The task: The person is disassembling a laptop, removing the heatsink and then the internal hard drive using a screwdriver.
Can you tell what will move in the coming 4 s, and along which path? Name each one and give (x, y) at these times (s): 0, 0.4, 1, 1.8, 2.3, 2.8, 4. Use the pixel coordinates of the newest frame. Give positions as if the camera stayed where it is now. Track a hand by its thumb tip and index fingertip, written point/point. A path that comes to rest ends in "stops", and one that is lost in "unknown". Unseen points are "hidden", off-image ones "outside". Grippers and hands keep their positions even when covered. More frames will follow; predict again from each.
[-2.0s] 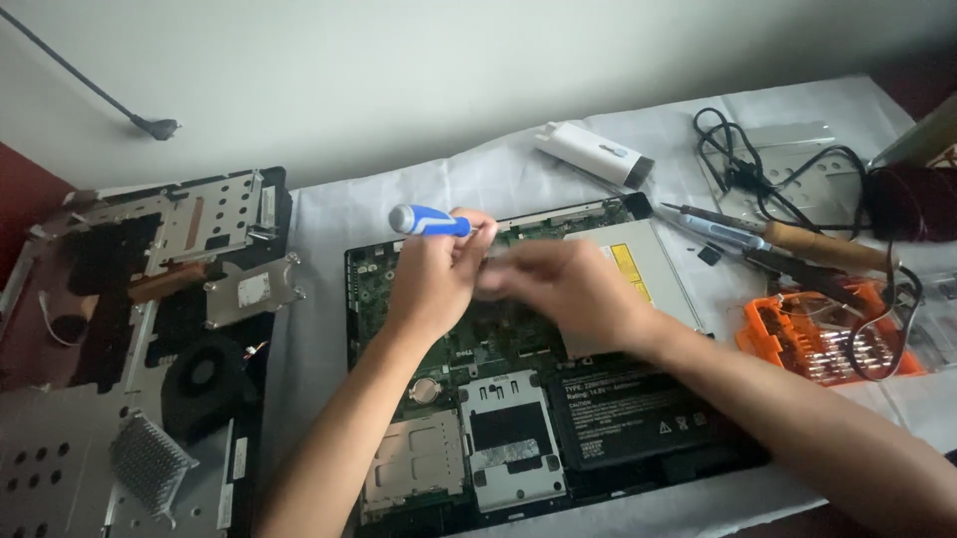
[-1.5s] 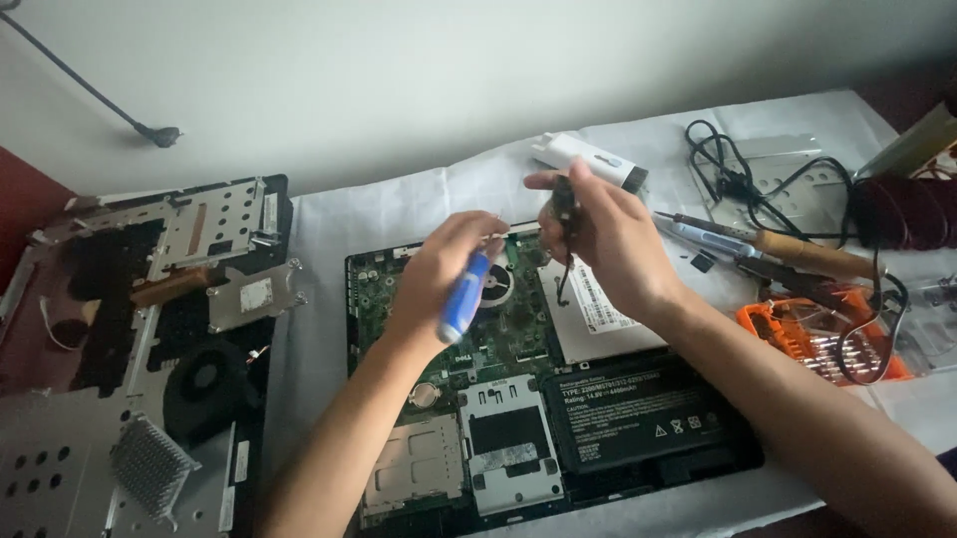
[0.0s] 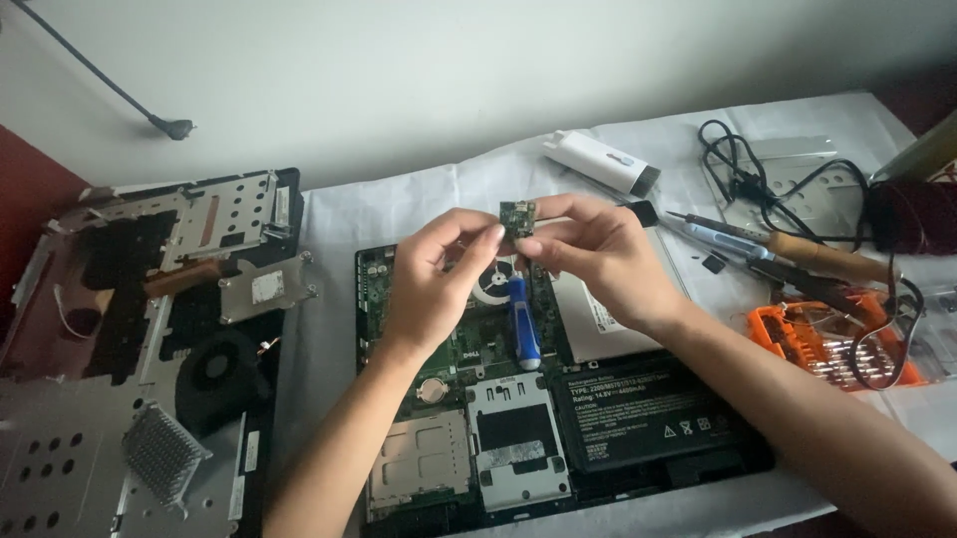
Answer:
small green circuit board with black cable: (517, 220) (516, 222) (516, 220) (518, 223) (516, 220) (513, 218) (503, 233)
right hand: (522, 251)/(511, 213) (526, 242)/(523, 214) (522, 239)/(526, 218) (526, 234)/(529, 228) (533, 230)/(531, 228) (541, 224)/(528, 209) (509, 257)/(502, 255)

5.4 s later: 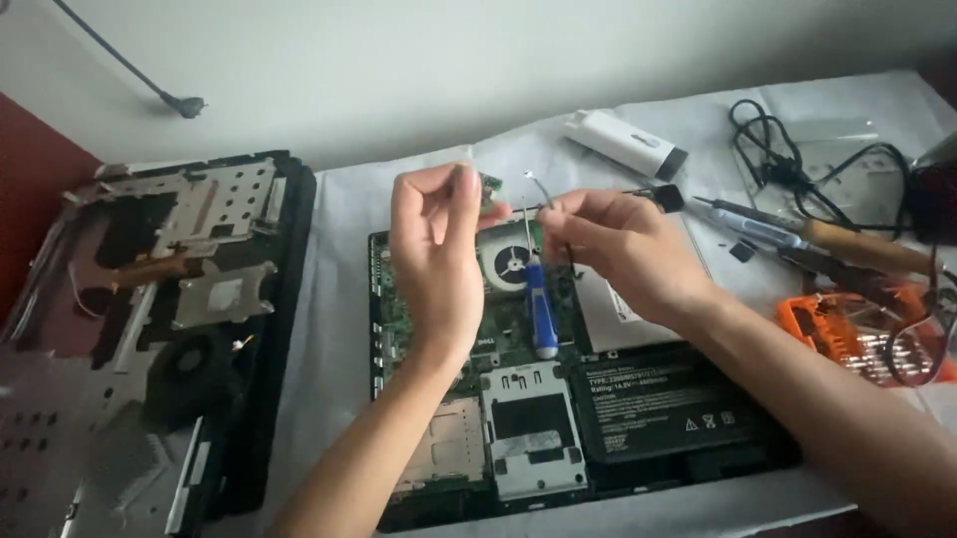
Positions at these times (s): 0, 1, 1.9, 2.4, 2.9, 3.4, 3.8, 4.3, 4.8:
blue and grey screwdriver: (538, 297) (538, 297) (538, 297) (538, 297) (538, 297) (538, 297) (538, 297) (531, 315) (519, 263)
small green circuit board with black cable: (487, 193) (513, 212) (523, 224) (521, 222) (460, 194) (389, 195) (359, 195) (385, 202) (397, 217)
left hand: (470, 173)/(465, 178) (496, 192)/(494, 194) (511, 201)/(509, 211) (525, 207)/(511, 209) (497, 192)/(475, 181) (407, 187)/(401, 181) (378, 177)/(385, 169) (398, 200)/(396, 184) (527, 274)/(535, 262)
right hand: (549, 224)/(536, 227) (549, 229)/(543, 232) (547, 239)/(542, 240) (547, 228)/(542, 228) (547, 204)/(540, 210) (529, 267)/(511, 252) (538, 294)/(508, 302) (540, 297)/(520, 305) (535, 296)/(523, 257)

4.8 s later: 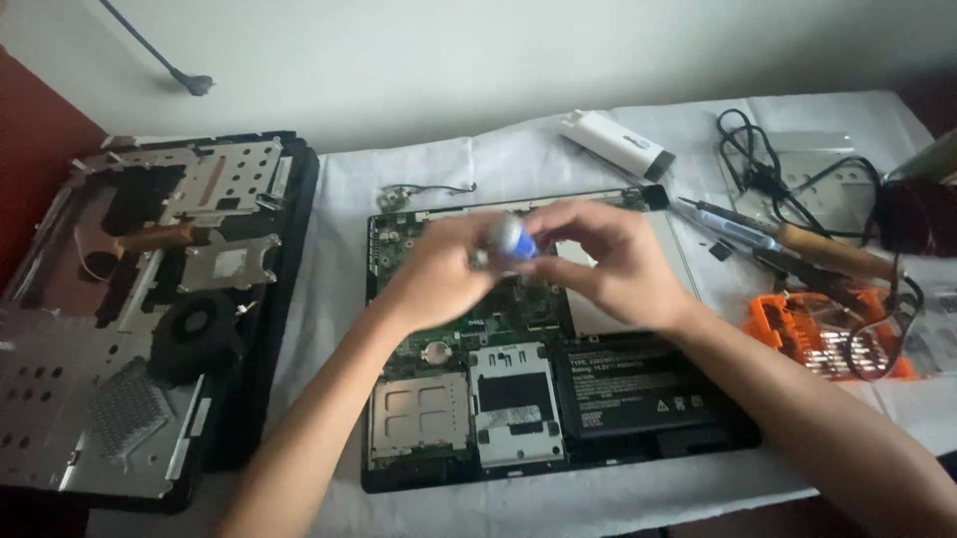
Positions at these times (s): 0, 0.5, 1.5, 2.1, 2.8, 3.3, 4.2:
blue and grey screwdriver: (513, 242) (552, 242) (561, 283) (557, 280) (568, 300) (566, 298) (563, 291)
left hand: (520, 259)/(528, 248) (549, 321)/(539, 317) (550, 340)/(548, 333) (537, 331)/(551, 250) (569, 353)/(563, 293) (558, 343)/(572, 309) (557, 354)/(558, 320)
right hand: (526, 277)/(517, 239) (531, 296)/(517, 254) (556, 341)/(539, 291) (563, 324)/(536, 302) (577, 339)/(539, 325) (569, 349)/(558, 335) (554, 346)/(539, 328)

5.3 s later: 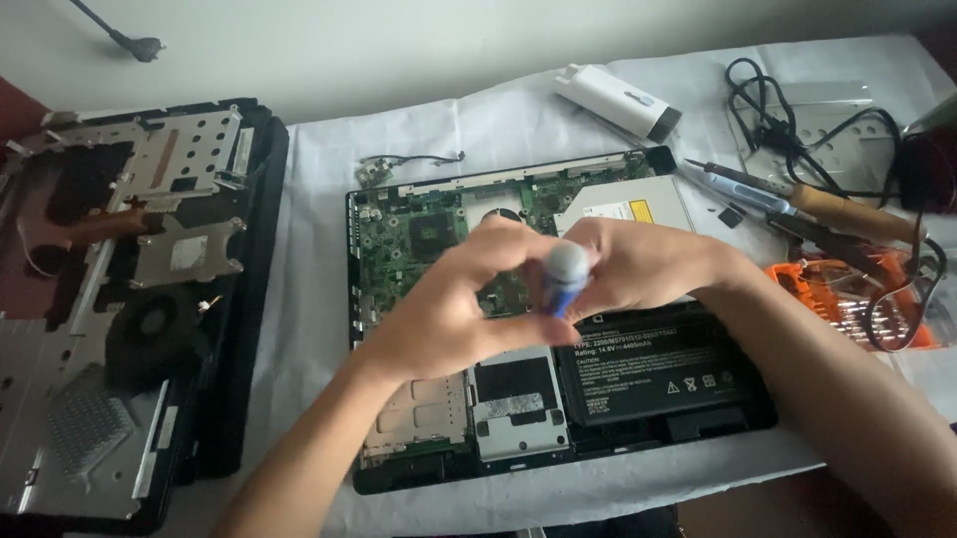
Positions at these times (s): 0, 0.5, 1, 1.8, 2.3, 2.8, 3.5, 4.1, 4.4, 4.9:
blue and grey screwdriver: (562, 284) (562, 267) (574, 262) (547, 265) (548, 267) (568, 275) (534, 266) (477, 221) (484, 223) (472, 265)
left hand: (564, 344)/(575, 282) (562, 329)/(554, 293) (568, 325)/(564, 271) (559, 327)/(538, 316) (571, 327)/(548, 316) (569, 327)/(546, 316) (560, 316)/(547, 321) (530, 275)/(531, 287) (513, 295)/(504, 319) (480, 319)/(461, 343)
right hand: (558, 335)/(562, 329) (562, 321)/(551, 321) (554, 343)/(568, 325) (541, 317)/(555, 336) (544, 314)/(561, 335) (551, 321)/(564, 334) (546, 316)/(544, 336) (536, 317)/(535, 331) (530, 316)/(527, 328) (500, 316)/(470, 285)

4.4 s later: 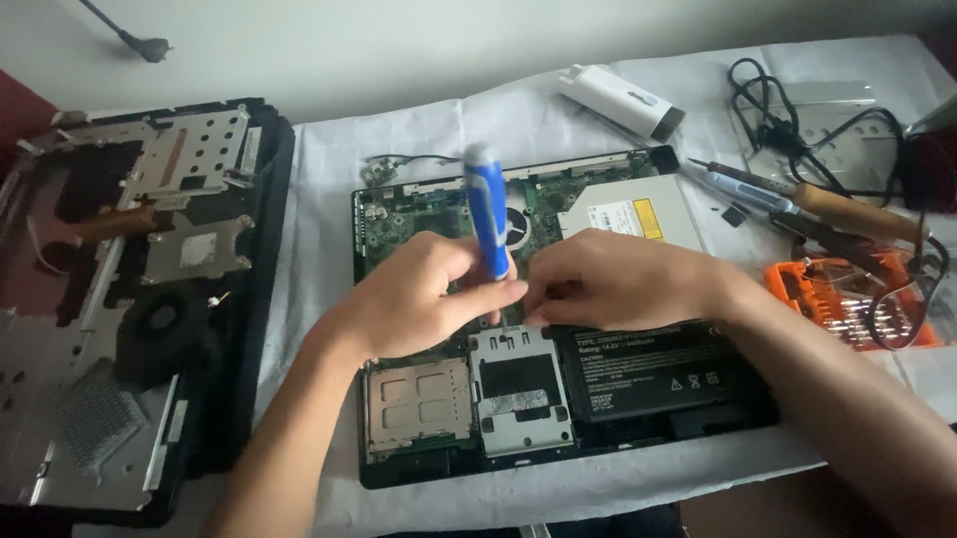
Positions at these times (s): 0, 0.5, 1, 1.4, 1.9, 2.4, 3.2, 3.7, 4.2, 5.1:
blue and grey screwdriver: (489, 221) (477, 262) (465, 267) (468, 267) (480, 285) (482, 277) (467, 284) (477, 274) (479, 269) (497, 268)
left hand: (518, 292)/(508, 316) (485, 316)/(466, 340) (487, 330)/(455, 346) (480, 344)/(478, 332) (490, 350)/(460, 345) (494, 350)/(473, 336) (490, 356)/(456, 335) (497, 349)/(471, 330) (494, 343)/(475, 328) (500, 361)/(467, 338)
right hand: (534, 314)/(531, 325) (504, 313)/(475, 282) (471, 324)/(456, 258) (464, 323)/(460, 281) (480, 316)/(446, 315) (457, 329)/(436, 299) (456, 336)/(437, 305) (469, 331)/(445, 285) (479, 342)/(450, 289) (476, 339)/(444, 287)

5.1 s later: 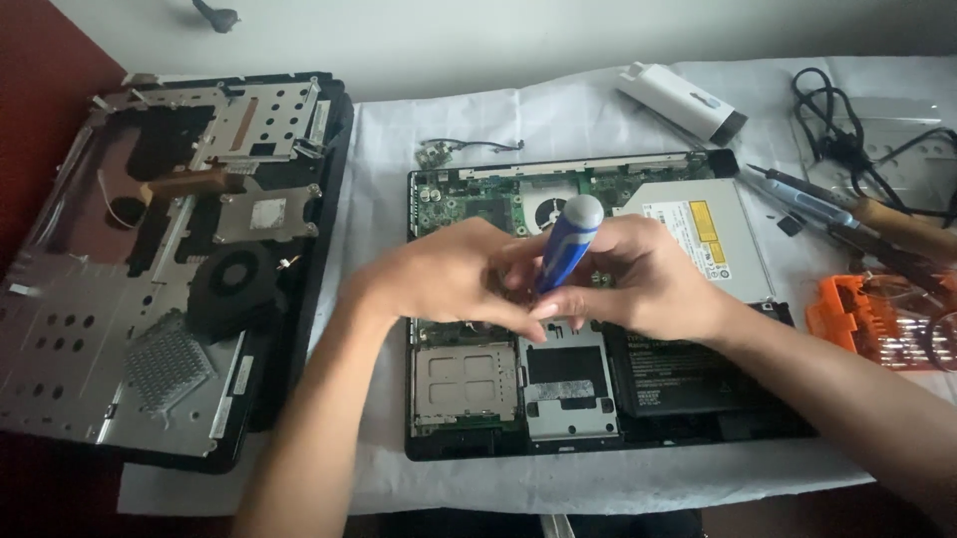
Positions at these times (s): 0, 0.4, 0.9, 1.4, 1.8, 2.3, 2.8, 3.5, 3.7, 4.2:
blue and grey screwdriver: (562, 251) (564, 257) (556, 259) (551, 252) (570, 250) (541, 327) (535, 352) (549, 364) (549, 375) (528, 366)
left hand: (554, 344)/(522, 319) (543, 344)/(518, 320) (539, 328)/(509, 316) (551, 336)/(520, 305) (563, 321)/(532, 308) (534, 385)/(515, 382) (528, 397)/(515, 403) (540, 413)/(533, 399) (544, 418)/(541, 414) (550, 411)/(520, 407)
right hand: (537, 318)/(512, 264) (536, 318)/(508, 276) (536, 323)/(511, 290) (535, 315)/(504, 266) (542, 314)/(520, 275) (551, 393)/(526, 366) (549, 417)/(519, 387) (553, 426)/(564, 405) (561, 426)/(528, 414) (570, 426)/(515, 361)

